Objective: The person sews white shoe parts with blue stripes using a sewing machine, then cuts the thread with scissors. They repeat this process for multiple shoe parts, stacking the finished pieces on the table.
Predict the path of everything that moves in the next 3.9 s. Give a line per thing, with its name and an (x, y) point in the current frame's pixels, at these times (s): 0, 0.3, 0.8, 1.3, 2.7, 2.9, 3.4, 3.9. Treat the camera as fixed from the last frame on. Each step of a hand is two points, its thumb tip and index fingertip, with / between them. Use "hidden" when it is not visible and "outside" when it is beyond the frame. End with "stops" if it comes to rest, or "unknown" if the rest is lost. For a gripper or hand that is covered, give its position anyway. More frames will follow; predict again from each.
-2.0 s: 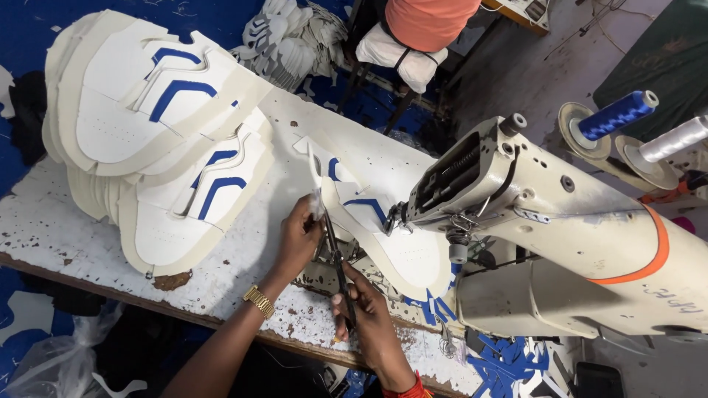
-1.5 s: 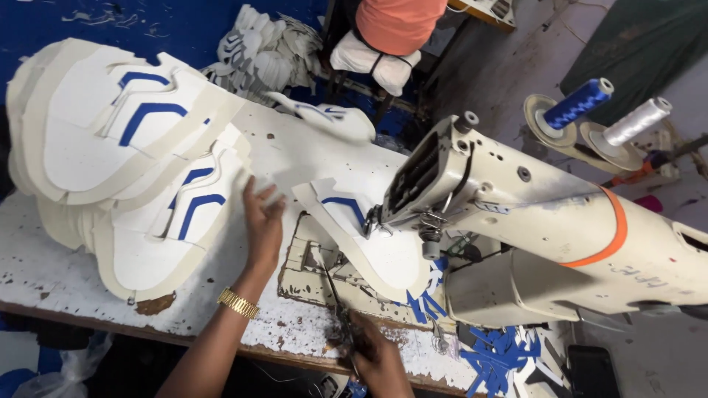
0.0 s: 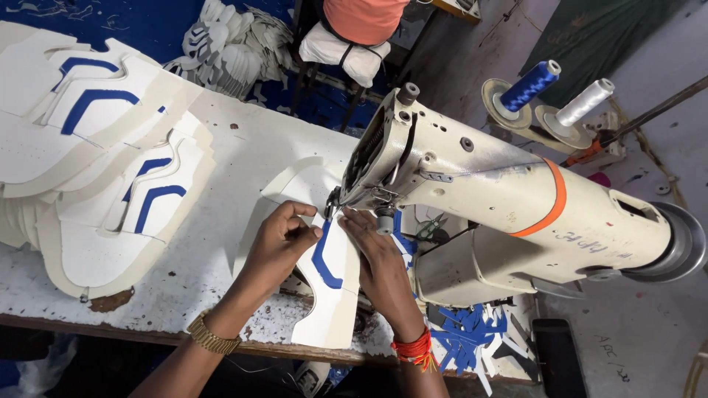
white shoe upper with blue stripes: (315, 245) (317, 241) (323, 231) (326, 220) (338, 217) (343, 214) (350, 216) (357, 211)
white shoe upper with blue stripes: (77, 111) (77, 111) (77, 111) (77, 111) (77, 111) (77, 111) (77, 111) (95, 127)
left hand: (322, 232)/(318, 214) (326, 239)/(322, 214) (325, 232)/(321, 204) (325, 208)/(324, 182) (327, 194)/(334, 190) (334, 195)/(344, 188) (301, 183)/(303, 167) (141, 175)/(85, 122)
right hand: (363, 255)/(343, 216) (360, 264)/(348, 225) (364, 254)/(349, 224) (358, 244)/(351, 204) (356, 251)/(351, 210) (353, 256)/(351, 214) (358, 256)/(363, 214) (374, 338)/(385, 315)

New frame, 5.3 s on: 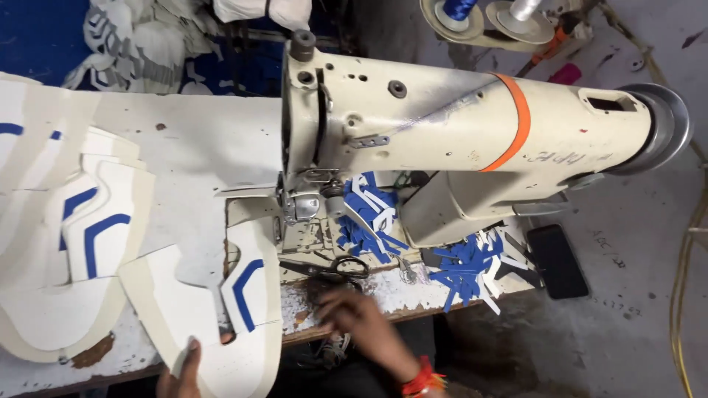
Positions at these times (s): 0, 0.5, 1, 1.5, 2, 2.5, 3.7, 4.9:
white shoe upper with blue stripes: (210, 315) (213, 316) (216, 317) (215, 313) (221, 321) (211, 343) (208, 347) (208, 361)
blue angled strip: hidden hidden hidden (379, 203) (355, 304) (208, 335) (194, 328) (205, 324)
right hand: (338, 312)/(325, 299) (379, 208)/(381, 200) (363, 202)/(369, 195) (379, 207)/(382, 200) (359, 305)/(365, 305) (227, 334)/(217, 332) (208, 329)/(203, 326) (213, 330)/(193, 321)

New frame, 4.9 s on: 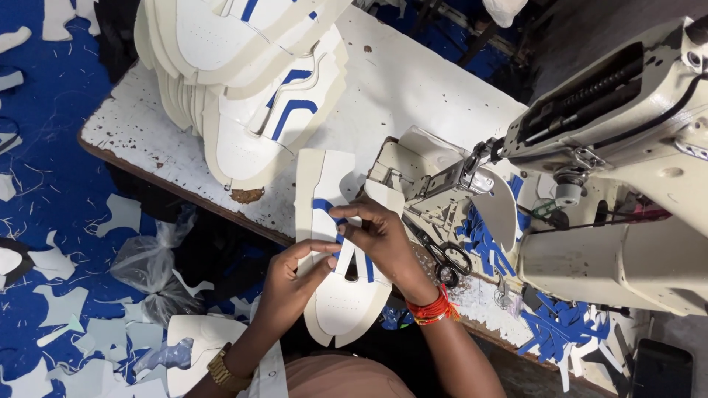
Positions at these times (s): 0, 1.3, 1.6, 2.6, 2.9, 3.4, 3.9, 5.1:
white shoe upper with blue stripes: (345, 249) (351, 245) (352, 244) (361, 249) (370, 256) (395, 241) (393, 195) (405, 194)
blue angled strip: (337, 221) (351, 215) (353, 214) (368, 223) (392, 235) (435, 230) (433, 190) (443, 171)
left hand: (335, 263)/(339, 251) (347, 258)/(352, 243) (349, 257)/(353, 242) (356, 263)/(367, 248) (372, 272)/(387, 257) (401, 239)/(421, 233) (405, 184)/(425, 187) (419, 180)/(435, 175)
right hand: (342, 230)/(332, 213) (354, 226)/(346, 207) (354, 226)/(346, 206) (370, 230)/(361, 208) (393, 243)/(388, 220) (441, 238)/(447, 213) (446, 201)/(452, 179) (436, 198)/(458, 169)

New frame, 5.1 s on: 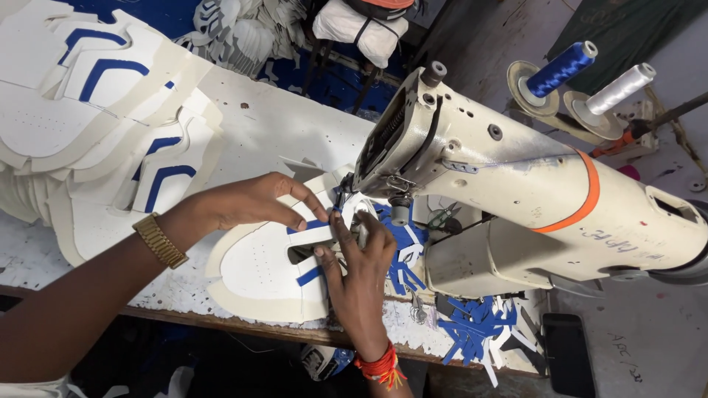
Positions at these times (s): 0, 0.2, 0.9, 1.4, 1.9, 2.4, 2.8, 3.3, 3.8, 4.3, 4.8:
black metal scissors: (344, 299) (344, 299) (344, 299) (344, 299) (344, 299) (344, 299) (344, 299) (344, 299) (342, 329) (300, 274) (293, 269)
white shoe upper with blue stripes: (310, 171) (310, 171) (310, 171) (310, 171) (310, 171) (310, 171) (310, 171) (290, 176) (286, 174) (254, 162) (241, 152)
white shoe upper with blue stripes: (297, 249) (303, 245) (339, 259) (351, 250) (355, 243) (354, 218) (352, 210) (352, 216) stops
blue angled strip: (324, 221) (326, 216) (329, 216) (338, 207) (339, 200) (340, 176) (336, 167) (338, 172) (330, 188) stops
left hand: (302, 235)/(320, 225) (306, 227)/(323, 217) (332, 246)/(337, 224) (334, 238)/(342, 221) (336, 245)/(342, 223) (341, 222)/(334, 213) (336, 218)/(330, 211) (324, 193)/(321, 176) (321, 168)/(343, 175) (296, 202)/(277, 158) (290, 186)/(270, 155)
right hand: (321, 249)/(337, 216) (324, 249)/(338, 214) (384, 266)/(351, 230) (399, 281)/(390, 263) (373, 280)/(385, 256) (378, 254)/(387, 231) (379, 243)/(388, 222) (362, 321)/(362, 287) (351, 346)/(355, 326) (311, 305)/(328, 262) (309, 304)/(313, 257)

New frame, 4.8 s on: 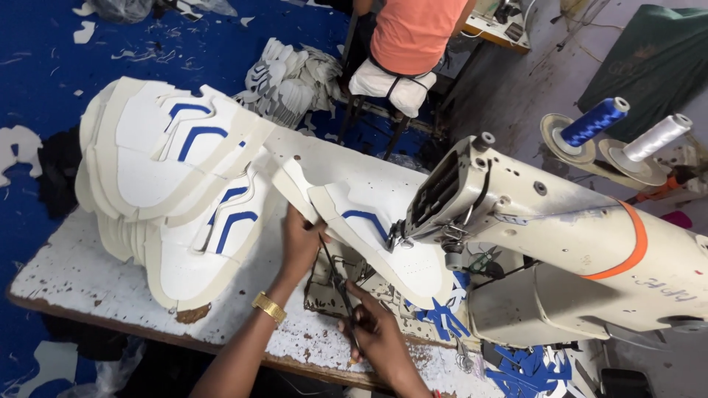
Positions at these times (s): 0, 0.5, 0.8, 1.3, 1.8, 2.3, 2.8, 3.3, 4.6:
black metal scissors: (342, 291) (357, 304) (365, 298) stops
white shoe upper with blue stripes: (297, 188) (287, 102) hidden hidden hidden hidden hidden hidden hidden
white shoe upper with blue stripes: (387, 241) (387, 241) (358, 243) (349, 261) (372, 267) (372, 258) (377, 249) (377, 247) (386, 246)
blue angled strip: (371, 219) (371, 219) (383, 210) (360, 211) (351, 231) (351, 232) (353, 216) (368, 203) hidden
left hand: (327, 217)/(309, 189) (384, 181)/(397, 169) (369, 242)/(371, 234) (365, 245)/(364, 236) (370, 265)/(366, 243) (368, 269)/(365, 242) (367, 245)/(366, 220) (371, 232)/(378, 215) (372, 228)/(380, 215)
right hand: (348, 329)/(351, 283) (376, 348)/(371, 318) (392, 313)/(393, 271) (400, 285)/(389, 244) (392, 276)/(393, 241) (400, 290)/(389, 264) (401, 274)/(393, 239) (408, 282)/(395, 239) (396, 283)/(400, 243)

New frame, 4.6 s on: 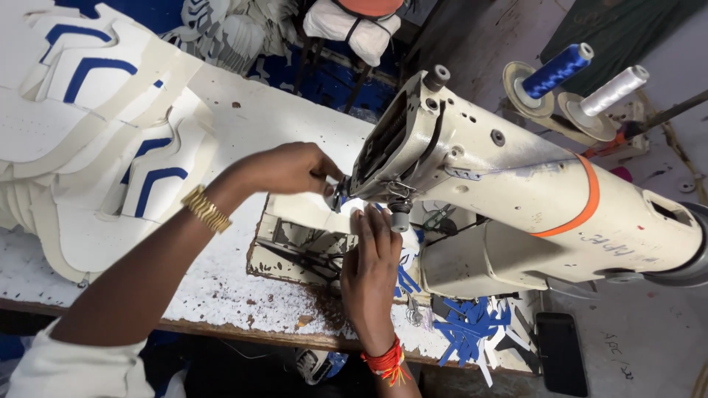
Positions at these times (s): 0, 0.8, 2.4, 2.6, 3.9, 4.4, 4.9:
white shoe upper with blue stripes: (72, 86) (72, 86) (256, 273) (254, 275) (236, 288) (246, 302) (243, 303)
blue angled strip: hidden hidden hidden hidden (407, 272) (239, 286) (221, 285)
left hand: (333, 192)/(343, 178) (206, 159)/(191, 117) unknown
right hand: (357, 252)/(361, 209) (345, 296)/(357, 268) (296, 313)/(287, 307) (358, 298)/(350, 287) (413, 289)/(420, 284) (255, 305)/(249, 290) (233, 302)/(227, 293)

